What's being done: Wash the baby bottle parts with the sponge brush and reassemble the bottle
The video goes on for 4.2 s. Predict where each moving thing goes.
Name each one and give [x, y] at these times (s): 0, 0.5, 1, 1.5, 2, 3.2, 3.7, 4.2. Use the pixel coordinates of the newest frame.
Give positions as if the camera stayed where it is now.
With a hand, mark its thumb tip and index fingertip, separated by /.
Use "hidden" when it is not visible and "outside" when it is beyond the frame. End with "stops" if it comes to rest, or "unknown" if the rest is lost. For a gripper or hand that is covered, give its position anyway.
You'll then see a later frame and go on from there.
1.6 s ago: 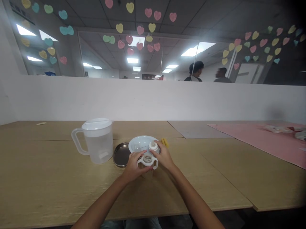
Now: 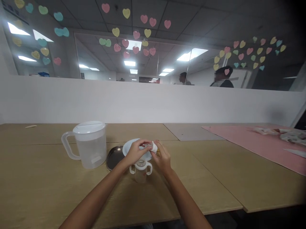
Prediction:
translucent plastic pitcher: [91, 145] [91, 145] [91, 145] [91, 145] [91, 145] [91, 145] [93, 144] [109, 143]
white bottle collar ring: [154, 148] [154, 146] [154, 145] [153, 147] [153, 145] [143, 154] stops
clear silicone nipple: [150, 147] [150, 146] [151, 145] [150, 147] [145, 141] hidden hidden hidden
left hand: [152, 146]/[153, 142] [151, 144]/[153, 144] [152, 143]/[153, 142] [150, 145]/[153, 144] [147, 139]/[148, 138] [72, 112]/[73, 110] [72, 138]/[72, 144] [102, 121]/[99, 126]

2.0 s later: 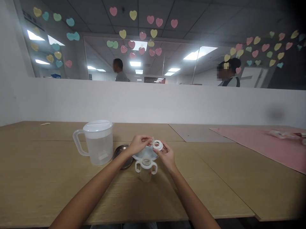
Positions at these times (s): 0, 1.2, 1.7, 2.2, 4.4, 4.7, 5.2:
translucent plastic pitcher: [99, 142] [99, 142] [100, 142] [116, 142] [98, 143] stops
white bottle collar ring: [158, 145] [148, 154] stops
left hand: [152, 139]/[153, 138] [82, 111]/[84, 109] [82, 136]/[82, 142] [109, 120]/[106, 125] [64, 138]/[59, 140] [130, 145]/[132, 144] [139, 154]/[146, 153]
right hand: [155, 148]/[158, 140] [156, 152]/[158, 145] [158, 153]/[160, 145] [158, 153]/[159, 147] [168, 152]/[168, 146] [167, 158]/[166, 155] [167, 157]/[165, 155]

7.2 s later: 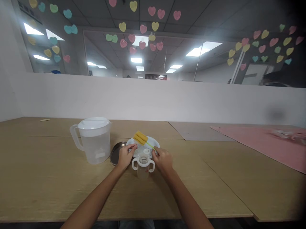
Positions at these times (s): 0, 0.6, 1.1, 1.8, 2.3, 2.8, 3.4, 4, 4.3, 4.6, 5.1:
yellow sponge brush: [142, 138] [141, 140] [144, 138] [140, 142] [142, 138] [143, 137] [144, 137] [143, 137] [141, 140] [141, 143] [140, 144]
clear silicone nipple: [135, 148] [135, 147] [133, 146] [135, 144] [118, 136] [121, 146] hidden hidden hidden hidden hidden
clear bottle cap: [140, 150] [140, 150] [140, 150] [140, 150] [140, 150] [140, 150] [136, 142] [131, 138] [129, 137] [132, 139] [136, 143]
left hand: [136, 146]/[137, 145] [135, 146]/[137, 146] [133, 144]/[133, 145] [135, 146]/[133, 147] [120, 137]/[120, 139] [122, 147]/[120, 149] [138, 142]/[137, 141] [133, 141]/[127, 132] [130, 142]/[125, 133] [134, 145]/[129, 135] [134, 145]/[135, 139]
right hand: [154, 150]/[153, 148] [154, 150]/[153, 150] [156, 149]/[156, 150] [153, 151]/[153, 154] [155, 148]/[154, 151] [155, 148]/[155, 151] [155, 148]/[155, 151] [154, 148]/[154, 152] stops

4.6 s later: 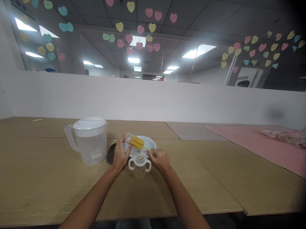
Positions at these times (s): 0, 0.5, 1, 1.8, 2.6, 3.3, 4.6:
yellow sponge brush: [138, 143] [137, 144] [137, 144] [138, 141] stops
clear bottle cap: [128, 139] [132, 143] [133, 143] [133, 141] [119, 139] [117, 144] [116, 146]
left hand: [131, 145]/[126, 135] [131, 145]/[132, 138] [130, 145]/[131, 138] [133, 147]/[134, 141] [123, 140]/[120, 134] [117, 145]/[116, 139] [135, 150]/[136, 150]

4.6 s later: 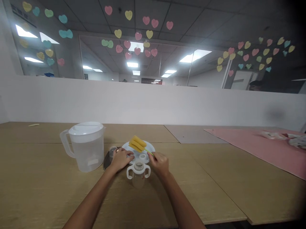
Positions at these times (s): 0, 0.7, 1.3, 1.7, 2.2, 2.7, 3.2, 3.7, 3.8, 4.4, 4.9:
yellow sponge brush: [138, 144] [137, 145] [136, 146] [134, 147] [134, 147] [134, 146] [134, 146] [138, 141] [139, 141] [142, 139] [140, 141]
white bottle collar ring: [143, 156] [143, 156] [143, 156] [143, 156] [143, 156] [143, 156] [143, 156] [143, 156] [143, 156] [143, 156] [125, 144]
thin clear straw: [132, 155] [126, 145] [126, 145] [124, 146] [124, 146] [125, 144] [123, 145] [118, 152] [118, 152] hidden hidden
left hand: [133, 156]/[134, 155] [127, 146]/[126, 143] [127, 145]/[127, 142] [124, 143]/[125, 145] [123, 143]/[125, 147] [124, 144]/[124, 141] [123, 145]/[123, 140] [116, 155]/[116, 147] [117, 155]/[117, 148] [141, 159]/[142, 158] [125, 147]/[126, 148]

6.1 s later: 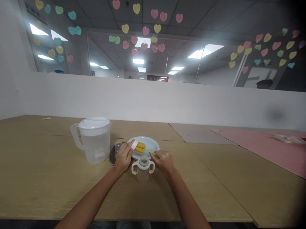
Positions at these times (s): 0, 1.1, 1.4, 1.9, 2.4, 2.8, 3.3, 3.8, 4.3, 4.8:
yellow sponge brush: [140, 148] [140, 140] [145, 136] stops
white bottle collar ring: [134, 145] [134, 147] [127, 144] [123, 144] [123, 148] [122, 147] [121, 150] [121, 152] [120, 153] [117, 153]
left hand: [132, 149]/[135, 140] [136, 149]/[129, 138] [129, 146]/[127, 138] [124, 146]/[123, 145] [123, 150]/[122, 149] [122, 150]/[121, 148] [122, 150]/[119, 148] [122, 152]/[118, 150] [121, 153]/[117, 148] [133, 159]/[133, 153]
right hand: [151, 152]/[156, 157] [153, 150]/[153, 151] [155, 148]/[155, 151] stops

